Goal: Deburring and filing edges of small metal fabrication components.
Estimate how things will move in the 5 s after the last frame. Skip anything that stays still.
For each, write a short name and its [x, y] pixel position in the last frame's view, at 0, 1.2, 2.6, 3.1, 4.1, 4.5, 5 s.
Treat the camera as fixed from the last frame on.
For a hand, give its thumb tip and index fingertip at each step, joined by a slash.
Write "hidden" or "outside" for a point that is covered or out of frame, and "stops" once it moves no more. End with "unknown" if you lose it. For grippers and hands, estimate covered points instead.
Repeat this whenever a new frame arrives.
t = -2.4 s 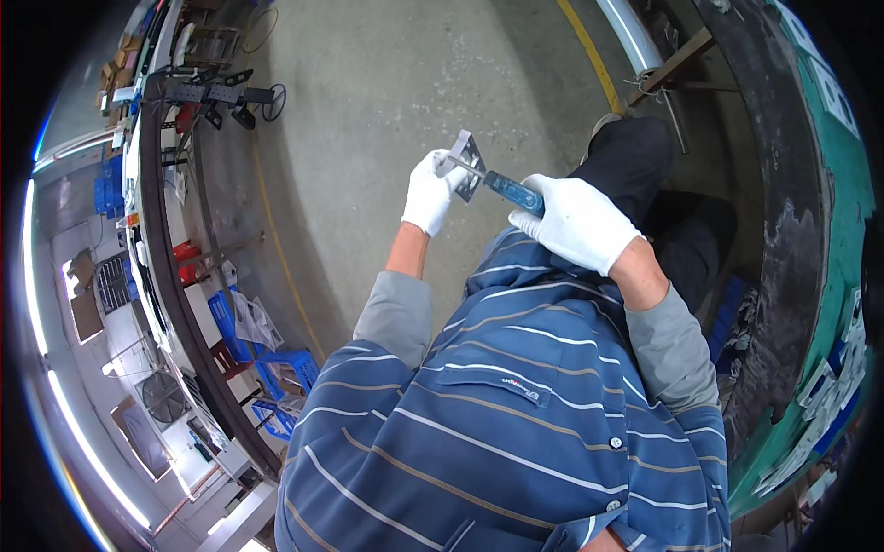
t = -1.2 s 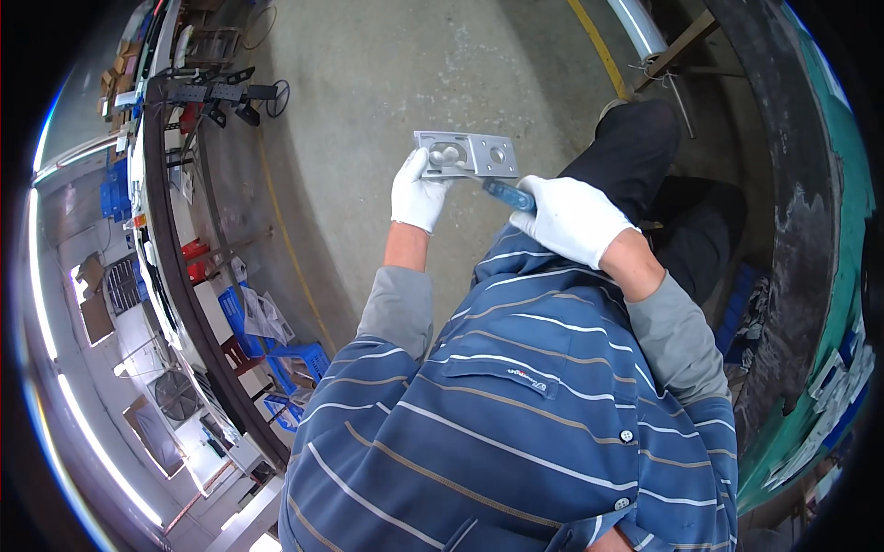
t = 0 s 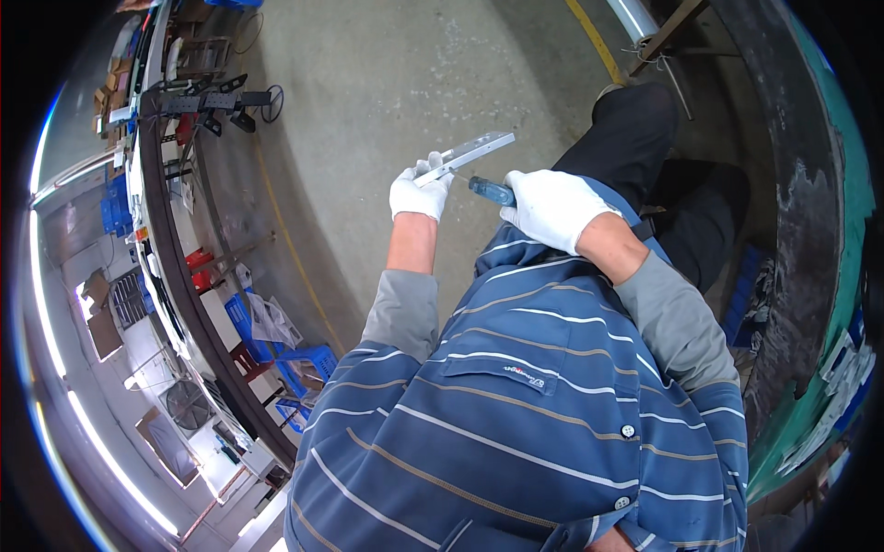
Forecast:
blue air blow gun: [493, 192] [555, 152] [460, 86] [654, 107] [678, 170] [687, 178] [691, 176]
aluminium plate with round and oval holes: [466, 156] [458, 169] [470, 195] [548, 163] hidden hidden hidden
left hand: [410, 175]/[415, 166] [437, 176]/[435, 166] [490, 203]/[481, 179] [536, 219]/[538, 196] unknown
right hand: [516, 208]/[527, 200] [562, 178]/[574, 178] [507, 98]/[508, 66] [649, 124]/[653, 123] [675, 196]/[673, 184] [680, 199]/[675, 191] [684, 197]/[676, 190]

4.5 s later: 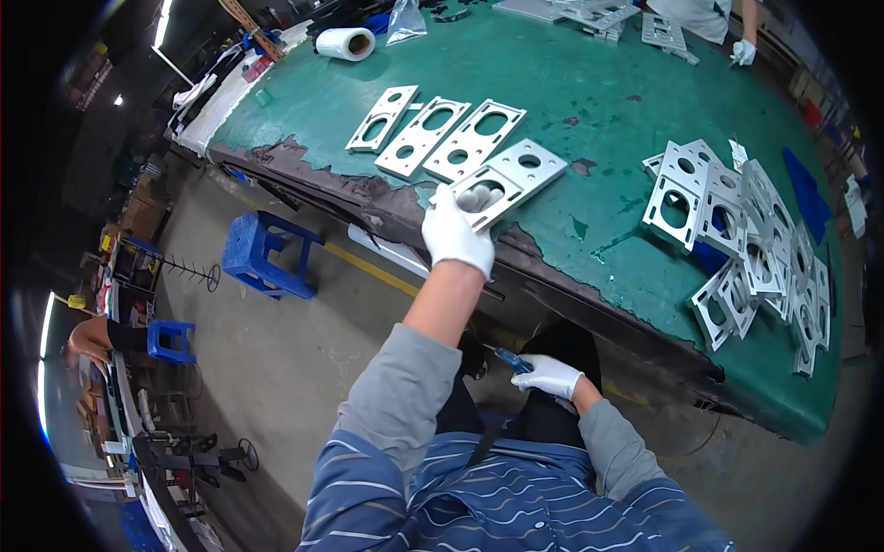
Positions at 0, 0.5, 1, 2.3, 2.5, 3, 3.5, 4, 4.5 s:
blue air blow gun: [512, 362] [511, 360] [503, 362] [464, 430] [415, 466] [408, 463] [399, 470] [389, 458] [394, 485]
aluminium plate with round and oval holes: [500, 184] [517, 152] [470, 120] hidden hidden hidden hidden hidden hidden
aluminium plate with round and oval holes: [678, 195] [678, 195] [678, 195] [336, 415] [349, 440] [352, 447] [364, 442] [368, 455] [368, 460]
left hand: [442, 181]/[453, 184] [529, 175]/[499, 146] [492, 143]/[474, 127] [328, 413]/[332, 414] [342, 437]/[344, 437] [348, 453]/[357, 446] [341, 457]/[369, 440] [346, 467]/[374, 456] [341, 474]/[376, 457]
right hand: [517, 382]/[516, 376] [515, 381]/[513, 377] [514, 378]/[509, 379] [472, 451]/[461, 421] [424, 479]/[417, 457] [418, 474]/[421, 460] [411, 478]/[414, 465] [404, 467]/[407, 454] [410, 490]/[414, 479]

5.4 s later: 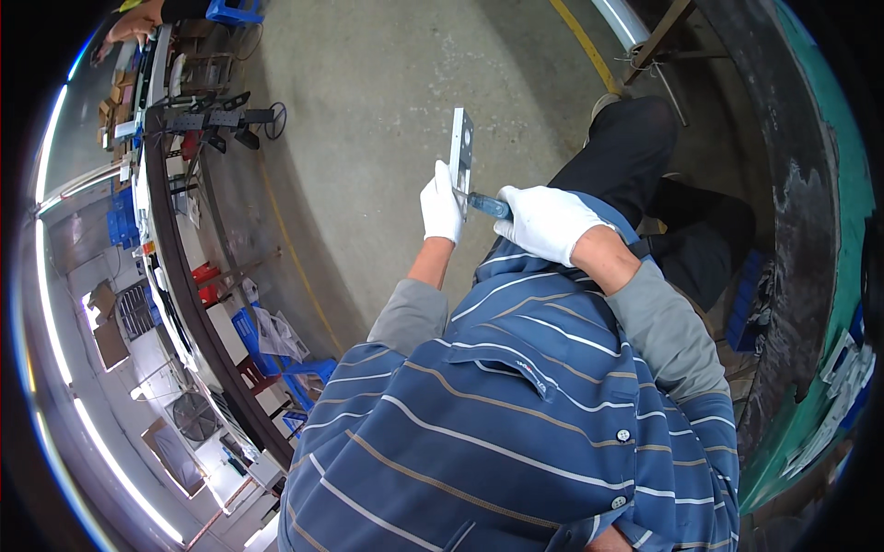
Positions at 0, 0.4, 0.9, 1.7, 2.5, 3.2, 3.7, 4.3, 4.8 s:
blue air blow gun: [489, 206] [504, 167] [506, 165] [507, 165] [522, 148] [508, 174] [496, 217] [499, 203] [524, 221]
aluminium plate with round and oval holes: [461, 159] [458, 159] [464, 153] [465, 160] [472, 155] [463, 175] [456, 159] [479, 130] [536, 176]
left hand: [440, 164]/[463, 185] [445, 174]/[461, 192] [458, 175]/[459, 176] [460, 186]/[458, 186] [465, 179]/[461, 178] [456, 188]/[456, 196] [407, 162]/[457, 160] [468, 137]/[480, 138] [530, 141]/[551, 155]
right hand: [508, 222]/[520, 214] [520, 188]/[532, 182] [521, 184]/[534, 178] [522, 183]/[534, 177] [535, 167]/[545, 159] [526, 188]/[537, 186] [521, 229]/[528, 222] [518, 204]/[513, 183] [541, 236]/[538, 224]

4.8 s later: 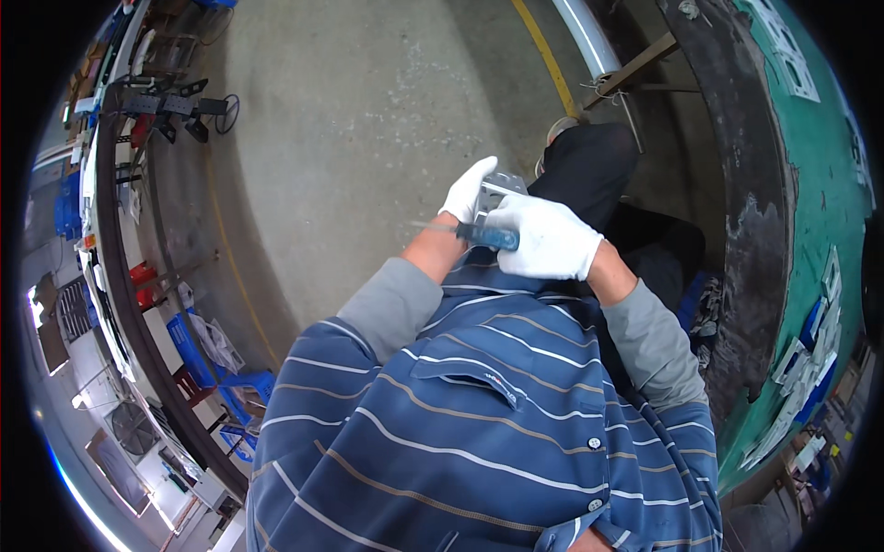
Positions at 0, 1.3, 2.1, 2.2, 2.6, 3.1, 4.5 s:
blue air blow gun: [489, 237] [593, 228] [515, 221] [515, 223] [511, 207] [499, 178] [502, 229]
aluminium plate with round and oval holes: [500, 193] [414, 161] [417, 185] [416, 186] [418, 195] [418, 203] [485, 156]
left hand: [495, 157]/[513, 173] [396, 160]/[408, 156] [401, 189]/[408, 194] [399, 191]/[407, 195] [404, 198]/[411, 201] [404, 209]/[412, 209] [457, 81]/[476, 88]
right hand: [507, 254]/[501, 241] [562, 245]/[569, 239] [506, 246]/[527, 238] [506, 244]/[529, 241] [505, 227]/[529, 230] [496, 200]/[518, 202] [519, 237]/[519, 205]

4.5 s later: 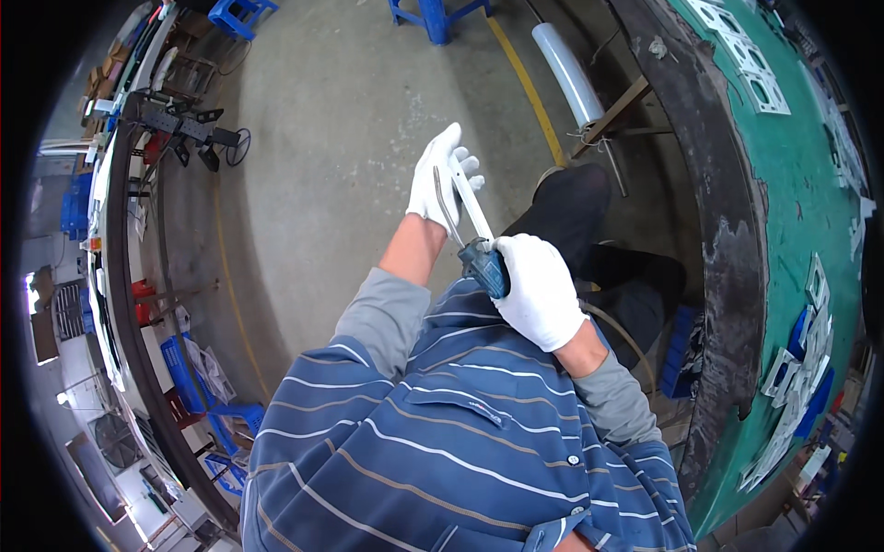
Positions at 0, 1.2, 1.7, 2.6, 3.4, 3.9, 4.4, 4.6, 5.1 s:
blue air blow gun: [485, 266] [502, 286] [479, 243] [461, 252] [492, 236] [462, 240] [464, 225] [473, 221] [545, 201]
aluminium plate with round and oval holes: [471, 201] [410, 188] [414, 203] [420, 216] [418, 217] [416, 227] [422, 236] [416, 234] [425, 172]
left hand: [449, 134]/[466, 141] [383, 169]/[435, 161] [378, 179]/[443, 182] [382, 190]/[448, 195] [398, 197]/[442, 187] [410, 225]/[437, 203] [417, 236]/[440, 219] [408, 222]/[437, 213] [386, 158]/[438, 152]
right hand: [500, 275]/[500, 245] [495, 302]/[512, 286] [478, 261]/[498, 254] [470, 261]/[490, 255] [492, 254]/[509, 248] [466, 254]/[485, 250] [469, 240]/[489, 239] [476, 237]/[495, 235] [412, 251]/[433, 168]

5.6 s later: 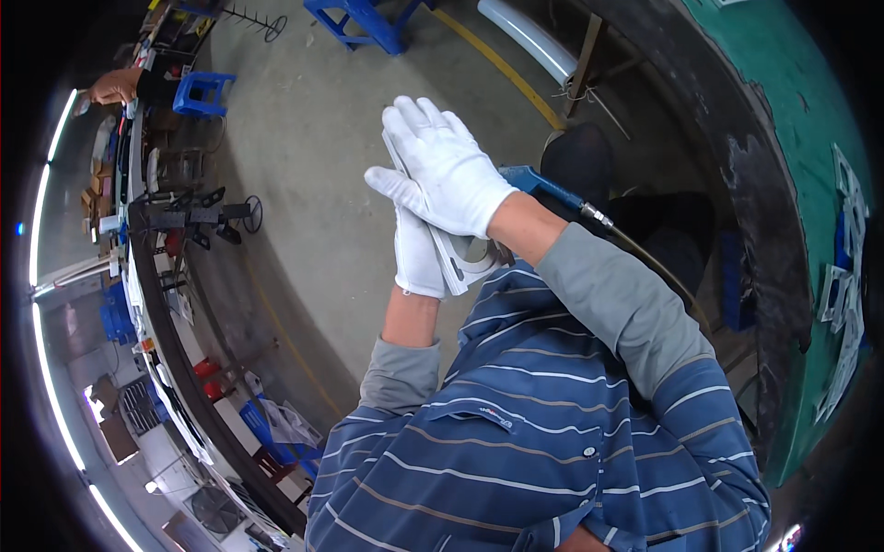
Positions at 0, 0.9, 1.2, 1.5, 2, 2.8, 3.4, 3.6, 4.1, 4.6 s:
blue air blow gun: [536, 185] [536, 185] [536, 185] [523, 183] [531, 240] [479, 237] [478, 264] [466, 273] [463, 250] [463, 256]
aluminium plate with round and oval holes: [445, 235] [468, 231] [428, 201] [425, 202] [368, 215] [396, 223] [409, 231] [415, 234] [428, 232] [424, 229]
left hand: [395, 178]/[439, 155] [412, 190]/[488, 171] [378, 185]/[450, 158] [388, 186]/[435, 153] [359, 210]/[374, 178] [369, 221]/[377, 210] [348, 240]/[372, 214] [358, 245]/[382, 220] [366, 241]/[390, 218] [365, 231]/[396, 210]
right hand: [383, 170]/[401, 114] [446, 167]/[460, 113] [475, 339]/[459, 282] [553, 193]/[559, 171] [547, 249]/[538, 229] [508, 259]/[502, 233] [508, 258]/[507, 237] [499, 282]/[499, 264] [492, 254]/[496, 240] [492, 267]/[493, 251]

